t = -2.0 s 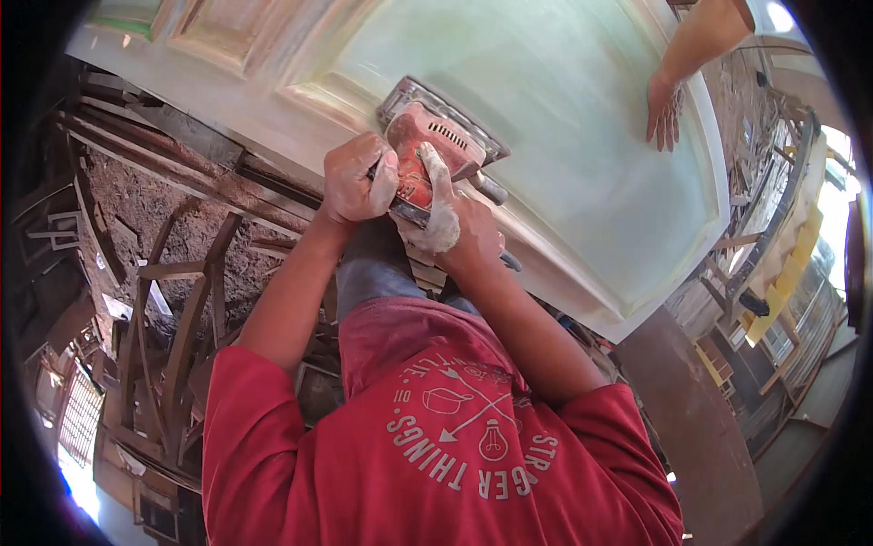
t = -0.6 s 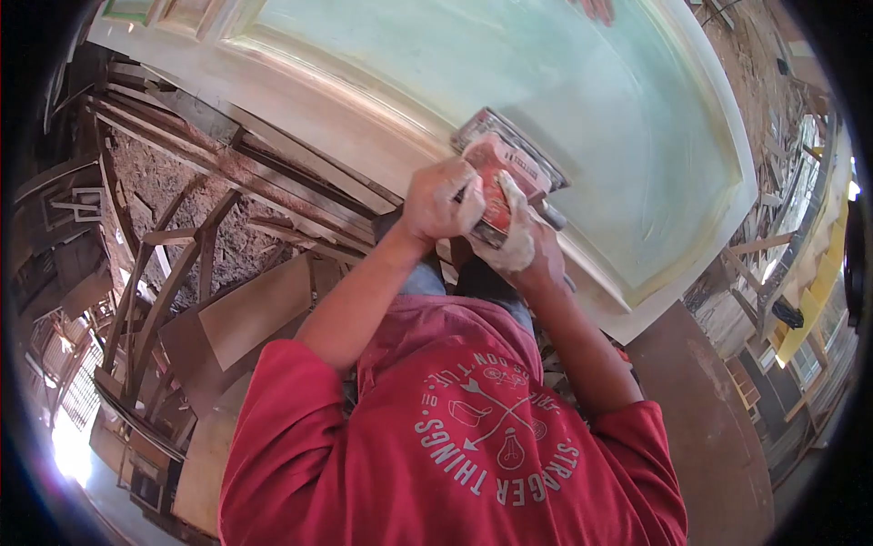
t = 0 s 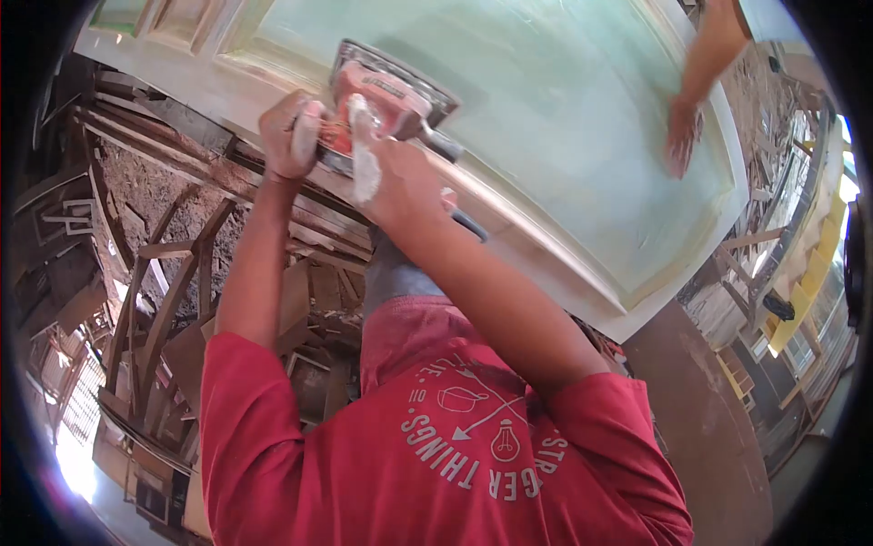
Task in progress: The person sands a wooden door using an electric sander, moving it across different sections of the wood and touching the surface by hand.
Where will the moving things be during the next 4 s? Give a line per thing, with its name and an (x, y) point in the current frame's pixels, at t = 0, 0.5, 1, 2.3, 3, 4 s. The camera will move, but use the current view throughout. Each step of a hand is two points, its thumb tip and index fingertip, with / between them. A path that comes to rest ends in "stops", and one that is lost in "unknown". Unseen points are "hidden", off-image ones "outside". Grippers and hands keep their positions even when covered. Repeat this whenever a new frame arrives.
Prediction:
red electric sander: (386, 106) (453, 154) (573, 251) (644, 301) (650, 331) (650, 354)
left hand: (314, 104)/(319, 119) (391, 151)/(392, 159) (554, 256)/(544, 260) (577, 282)/(579, 242) (594, 247)/(566, 210) (587, 258)/(634, 214)
right hand: (346, 174)/(359, 110) (414, 218)/(435, 153) (539, 295)/(571, 241) (655, 334)/(667, 301) (648, 354)/(667, 334) (644, 374)/(662, 359)

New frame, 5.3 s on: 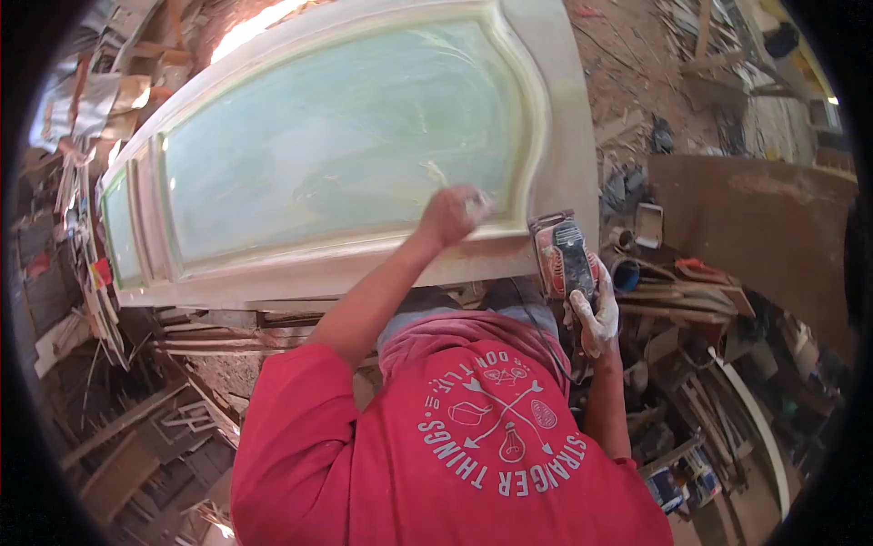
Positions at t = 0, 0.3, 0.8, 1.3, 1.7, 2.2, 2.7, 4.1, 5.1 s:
red electric sander: (562, 259) (477, 252) (466, 247) (479, 235) (452, 230) (407, 236) (471, 223) (390, 234) (338, 242)
left hand: (490, 205)/(480, 201) (483, 266)/(461, 235) (468, 256)/(451, 247) (474, 278)/(453, 221) (444, 265)/(436, 208) (408, 288)/(391, 211) (476, 280)/(463, 204) (390, 287)/(378, 215) (342, 291)/(331, 225)
right hand: (574, 297)/(588, 259) (513, 294)/(506, 240) (496, 291)/(475, 245) (499, 276)/(480, 221) (472, 274)/(453, 231) (425, 282)/(406, 244) (494, 268)/(473, 220) (411, 284)/(393, 235) (367, 283)/(347, 239)

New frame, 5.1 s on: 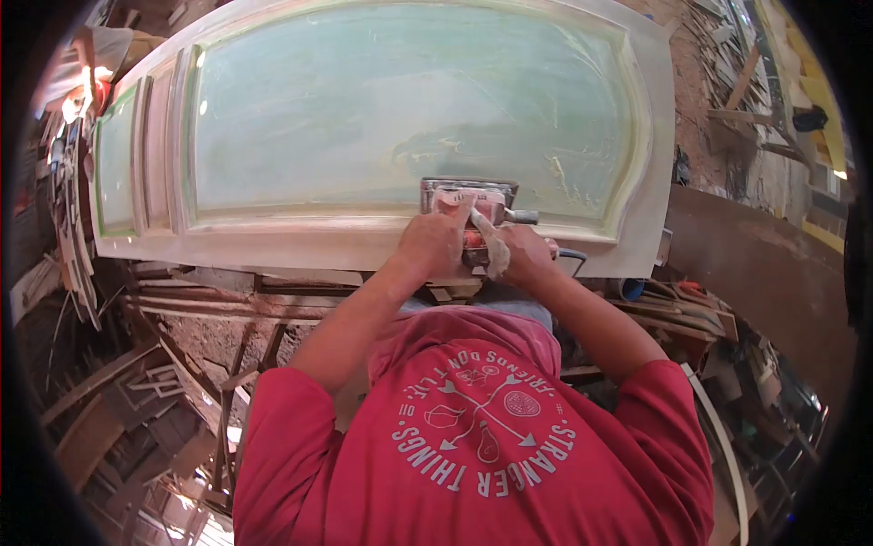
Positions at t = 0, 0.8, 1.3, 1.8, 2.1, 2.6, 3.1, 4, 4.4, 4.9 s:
red electric sander: (468, 213) (486, 213) (577, 222) (534, 215) (455, 208) (397, 206) (514, 215) (503, 215) (414, 209) (480, 215)
left hand: (465, 268)/(465, 193) (489, 268)/(484, 193) (585, 268)/(583, 207) (538, 270)/(538, 200) (459, 269)/(455, 193) (396, 269)/(391, 191) (517, 267)/(519, 200) (506, 271)/(506, 200) (411, 271)/(407, 193) (478, 274)/(479, 200)
right hand: (490, 262)/(475, 211) (499, 266)/(492, 211) (591, 269)/(588, 217) (555, 268)/(548, 218) (485, 262)/(467, 208) (412, 257)/(402, 227) (537, 267)/(525, 221) (527, 269)/(514, 219) (428, 260)/(417, 229) (496, 266)/(484, 227)

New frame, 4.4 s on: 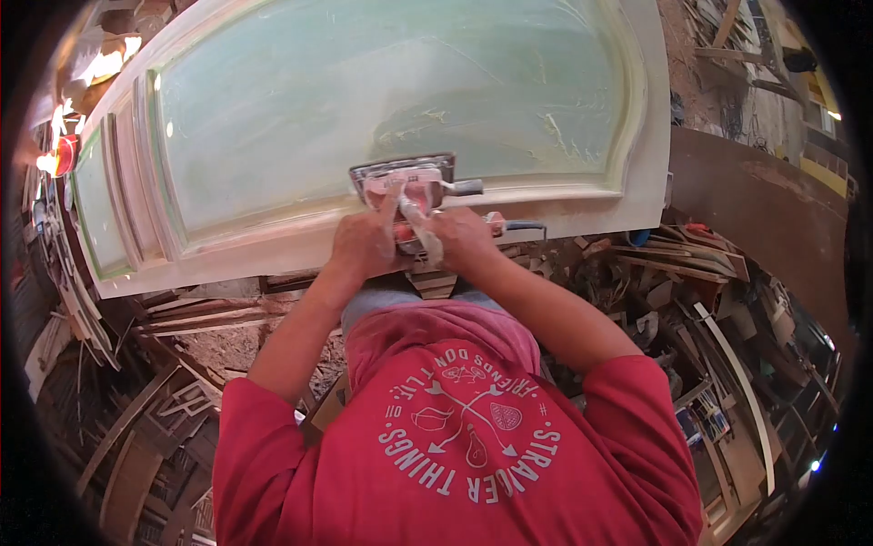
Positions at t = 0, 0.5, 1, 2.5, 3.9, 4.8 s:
red electric sander: (405, 192) (477, 187) (573, 183) (587, 185) (544, 186) (565, 182)
left hand: (413, 257)/(395, 177) (483, 249)/(473, 172) (571, 216)/(573, 173) (588, 219)/(593, 177) (547, 247)/(540, 175) (573, 239)/(564, 172)
right hand: (429, 243)/(413, 213) (500, 238)/(483, 199) (594, 230)/(581, 186) (601, 233)/(593, 197) (557, 235)/(548, 215) (578, 233)/(570, 204)

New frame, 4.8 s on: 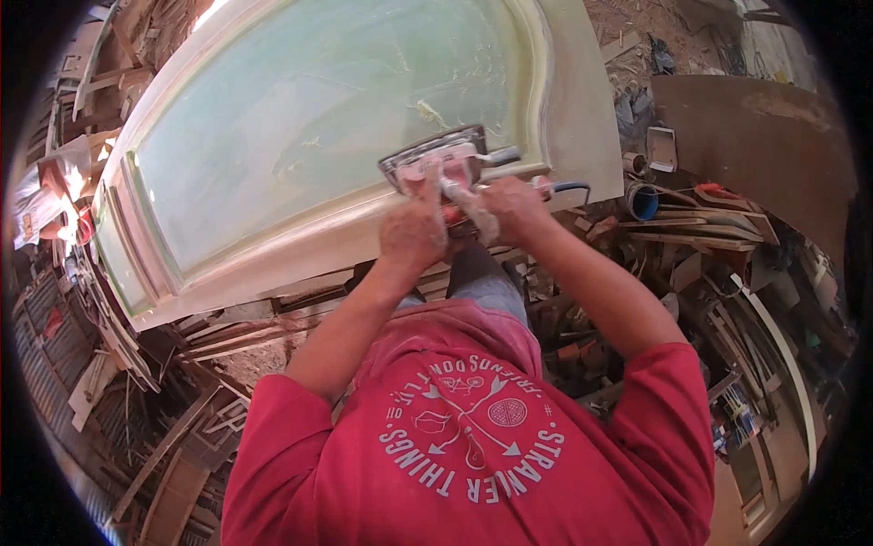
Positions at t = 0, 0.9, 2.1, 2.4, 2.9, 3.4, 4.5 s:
red electric sander: (438, 171) (472, 162) (249, 242) (220, 257) (235, 250) (296, 220) (216, 258)
left hand: (465, 233)/(427, 161) (485, 197)/(467, 150) (264, 289)/(237, 236) (235, 295)/(209, 250) (251, 294)/(223, 244) (312, 269)/(287, 213) (227, 292)/(207, 253)
right hand: (476, 225)/(454, 194) (521, 218)/(489, 165) (276, 280)/(254, 249) (238, 289)/(223, 272) (255, 285)/(239, 267) (332, 261)/(304, 222) (239, 295)/(222, 262)

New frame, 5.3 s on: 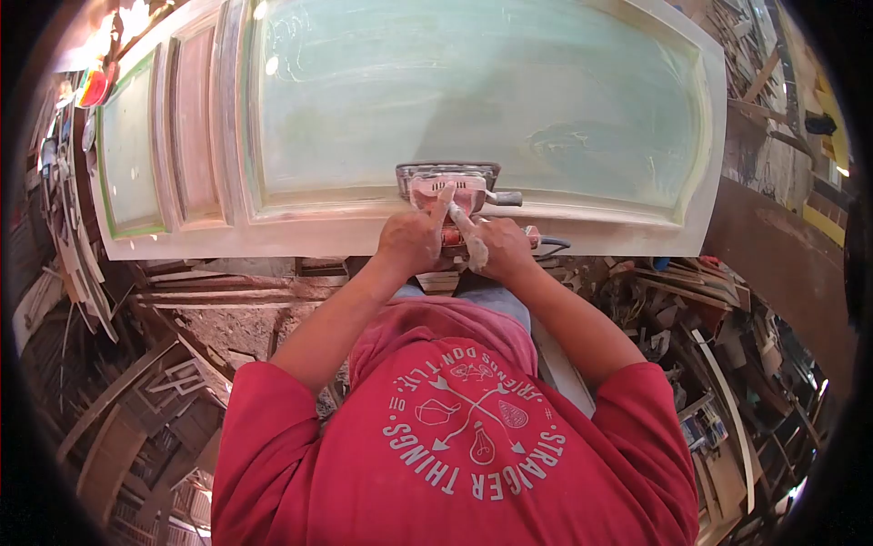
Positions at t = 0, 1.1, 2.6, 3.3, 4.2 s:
red electric sander: (447, 198) (494, 199) (279, 205) (292, 199) (365, 194)
left hand: (445, 258)/(444, 186) (494, 253)/(496, 191) (281, 264)/(274, 199) (292, 253)/(286, 189) (367, 238)/(365, 181)
right hand: (475, 249)/(454, 205) (518, 253)/(504, 204) (299, 256)/(290, 203) (310, 251)/(300, 208) (384, 235)/(375, 190)

